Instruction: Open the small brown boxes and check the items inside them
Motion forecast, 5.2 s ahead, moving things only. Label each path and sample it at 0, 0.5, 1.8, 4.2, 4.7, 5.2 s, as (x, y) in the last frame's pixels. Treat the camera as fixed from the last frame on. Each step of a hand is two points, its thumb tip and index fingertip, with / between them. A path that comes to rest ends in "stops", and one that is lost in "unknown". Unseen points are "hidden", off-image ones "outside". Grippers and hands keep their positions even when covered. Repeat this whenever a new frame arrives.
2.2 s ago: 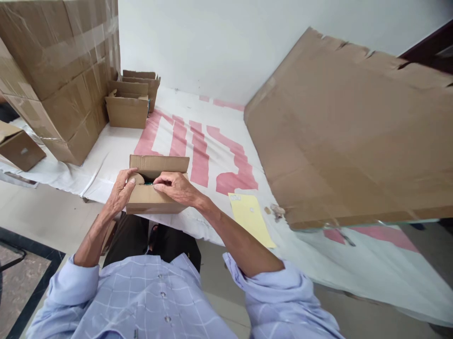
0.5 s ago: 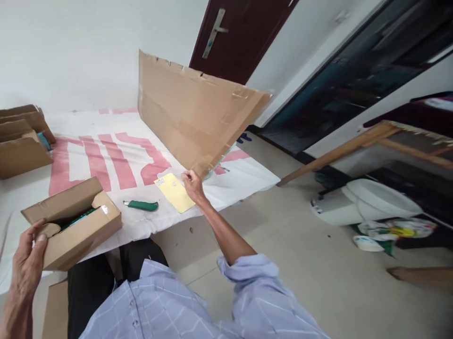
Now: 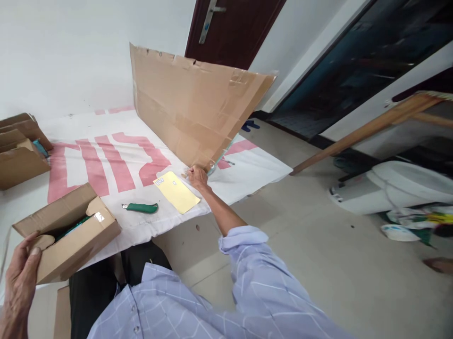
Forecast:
small brown cardboard box: (69, 237) (84, 235) (96, 235) (14, 169) stops
green can: (72, 227) (72, 227) (77, 249) (20, 178) (43, 191) (4, 163)
left hand: (39, 247)/(37, 234) (40, 252)/(41, 239) (68, 278)/(48, 235) outside outside/(17, 194) outside
right hand: (187, 172)/(187, 173) (188, 177)/(189, 178) (93, 250)/(95, 253) (36, 170)/(29, 165) (56, 181)/(52, 183) (29, 166)/(33, 140)

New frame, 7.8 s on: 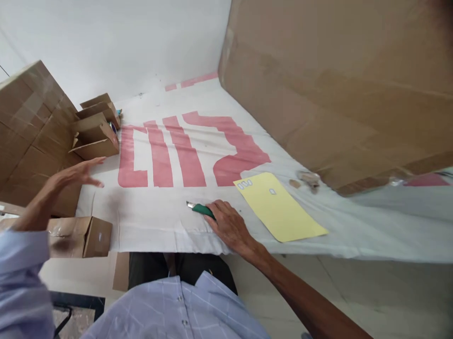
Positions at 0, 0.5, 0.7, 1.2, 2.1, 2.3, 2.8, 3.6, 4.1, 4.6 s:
green utility knife: (203, 210) (208, 211) (209, 211) (208, 221) (111, 258) (108, 255) (178, 216) hidden hidden (219, 309)
small brown cardboard box: (74, 236) (84, 228) (122, 219) (146, 216) (158, 221) (159, 221) (159, 218) (151, 216) stops
left hand: (102, 186)/(103, 165) (82, 243)/(88, 209) (125, 233)/(120, 204) (115, 250)/(106, 221) (130, 251)/(120, 230) (131, 250)/(121, 230) (129, 247)/(121, 225) (132, 256)/(117, 213) (134, 253)/(122, 214) (135, 248)/(125, 216)
right hand: (206, 214)/(203, 211) (207, 212)/(204, 207) (210, 211)/(207, 207) (210, 218)/(209, 213) (144, 222)/(152, 227) (137, 221)/(148, 221) (188, 199)/(199, 198) (167, 211)/(158, 207) (160, 206)/(161, 212) (178, 222)/(176, 225)

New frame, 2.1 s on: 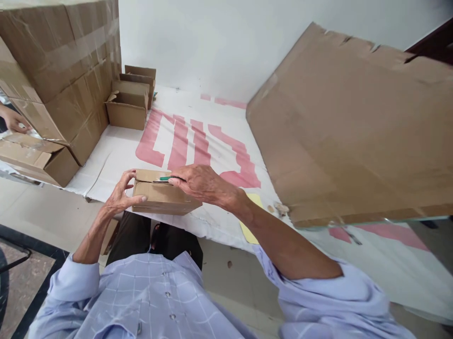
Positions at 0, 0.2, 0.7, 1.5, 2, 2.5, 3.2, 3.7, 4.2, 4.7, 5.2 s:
green utility knife: (168, 179) (163, 179) (216, 177) hidden hidden (235, 210) stops
small brown cardboard box: (164, 192) (163, 192) (166, 190) (164, 186) (164, 188) (164, 186) (168, 190) (167, 190) (169, 187) (182, 183) (183, 186)
left hand: (146, 198)/(139, 182) (146, 198)/(139, 181) (146, 196)/(140, 178) (143, 204)/(142, 166) (147, 202)/(145, 170) (149, 199)/(146, 172) (149, 183)/(148, 174) (147, 180)/(147, 173) (150, 185)/(147, 171) (167, 196)/(159, 163) (172, 171)/(179, 160)
right hand: (171, 179)/(172, 187) (163, 177)/(169, 183) (211, 177)/(216, 181) (189, 180)/(181, 175) (183, 175)/(179, 182) (204, 187)/(198, 190) (200, 189)/(195, 193) (219, 188)/(212, 191) (233, 213)/(229, 220) (198, 217)/(204, 192) (197, 198)/(209, 177)

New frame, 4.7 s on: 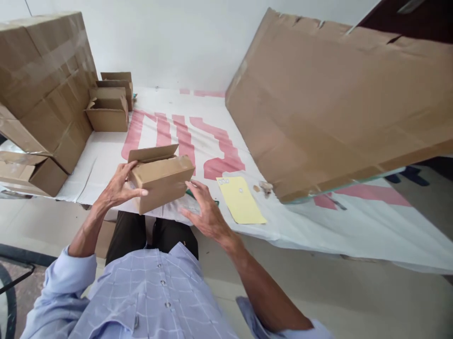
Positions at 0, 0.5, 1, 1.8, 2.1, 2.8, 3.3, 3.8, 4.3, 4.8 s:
small brown cardboard box: (161, 178) (164, 180) (159, 181) (123, 185) (117, 189) (113, 193) (116, 197) (123, 196) (145, 194) (149, 198)
left hand: (148, 191)/(140, 163) (149, 168)/(157, 157) (148, 167)/(156, 155) (88, 196)/(91, 177) (79, 199)/(83, 182) (81, 200)/(85, 189) (86, 211)/(85, 191) (95, 211)/(92, 186) (130, 211)/(126, 189) (118, 204)/(124, 184)
right hand: (182, 208)/(185, 183) (179, 190)/(188, 169) (175, 186)/(182, 167) (152, 204)/(157, 181) (142, 215)/(148, 191) (139, 214)/(135, 198) (140, 200)/(134, 194) (153, 195)/(150, 192) (177, 196)/(174, 171) (168, 207)/(177, 170)

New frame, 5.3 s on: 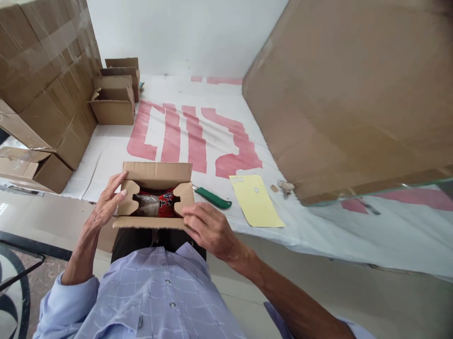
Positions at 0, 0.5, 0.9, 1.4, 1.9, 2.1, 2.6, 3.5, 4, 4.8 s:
small brown cardboard box: (156, 198) (158, 199) (157, 200) (158, 194) (159, 198) (165, 196) (163, 196) (163, 196) (163, 196) (163, 185)
red snack packet: (155, 202) (155, 202) (151, 204) (151, 199) (154, 198) (164, 178) (157, 157) (151, 131) (151, 126) (117, 140)
left hand: (126, 190)/(128, 173) (134, 202)/(132, 170) (130, 197)/(130, 173) (131, 191)/(129, 171) (137, 222)/(130, 177) (142, 208)/(131, 168) (146, 169)/(144, 146) (138, 137)/(139, 137) (142, 133)/(139, 129) (114, 144)/(107, 141)
right hand: (184, 220)/(182, 228) (178, 250)/(167, 222) (165, 212)/(174, 216) (170, 203)/(164, 195) (162, 189)/(165, 193) (172, 161)/(172, 169) (179, 138)/(175, 143) (167, 127)/(168, 131) (168, 124)/(168, 128) (177, 174)/(179, 176)

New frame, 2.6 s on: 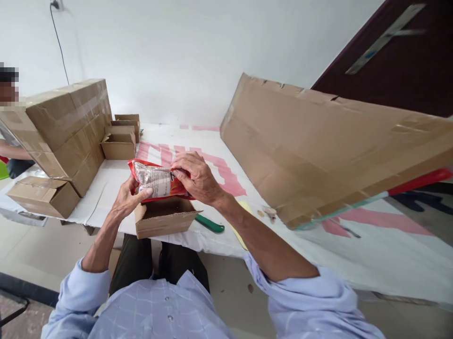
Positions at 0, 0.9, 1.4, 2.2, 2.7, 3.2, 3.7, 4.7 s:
green utility knife: (210, 224) (210, 224) (210, 224) (210, 224) (210, 224) (210, 224) (201, 219) (200, 218)
small brown cardboard box: (164, 216) (164, 216) (164, 216) (164, 206) (134, 178) (119, 164) (121, 160) (125, 149)
red snack packet: (159, 182) (154, 164) (153, 161) (125, 170) (124, 158) hidden hidden hidden
small brown cardboard box: (44, 197) (44, 197) (44, 197) (44, 197) (44, 197) (44, 197) (44, 197) (81, 203)
left hand: (151, 190)/(149, 174) (144, 168)/(144, 168) (147, 166)/(144, 163) (122, 173)/(116, 171) (109, 161)/(105, 159) (131, 182)/(128, 180) unknown
right hand: (174, 169)/(171, 172) (166, 162)/(166, 165) (166, 159)/(166, 163) (175, 199)/(177, 201) unknown

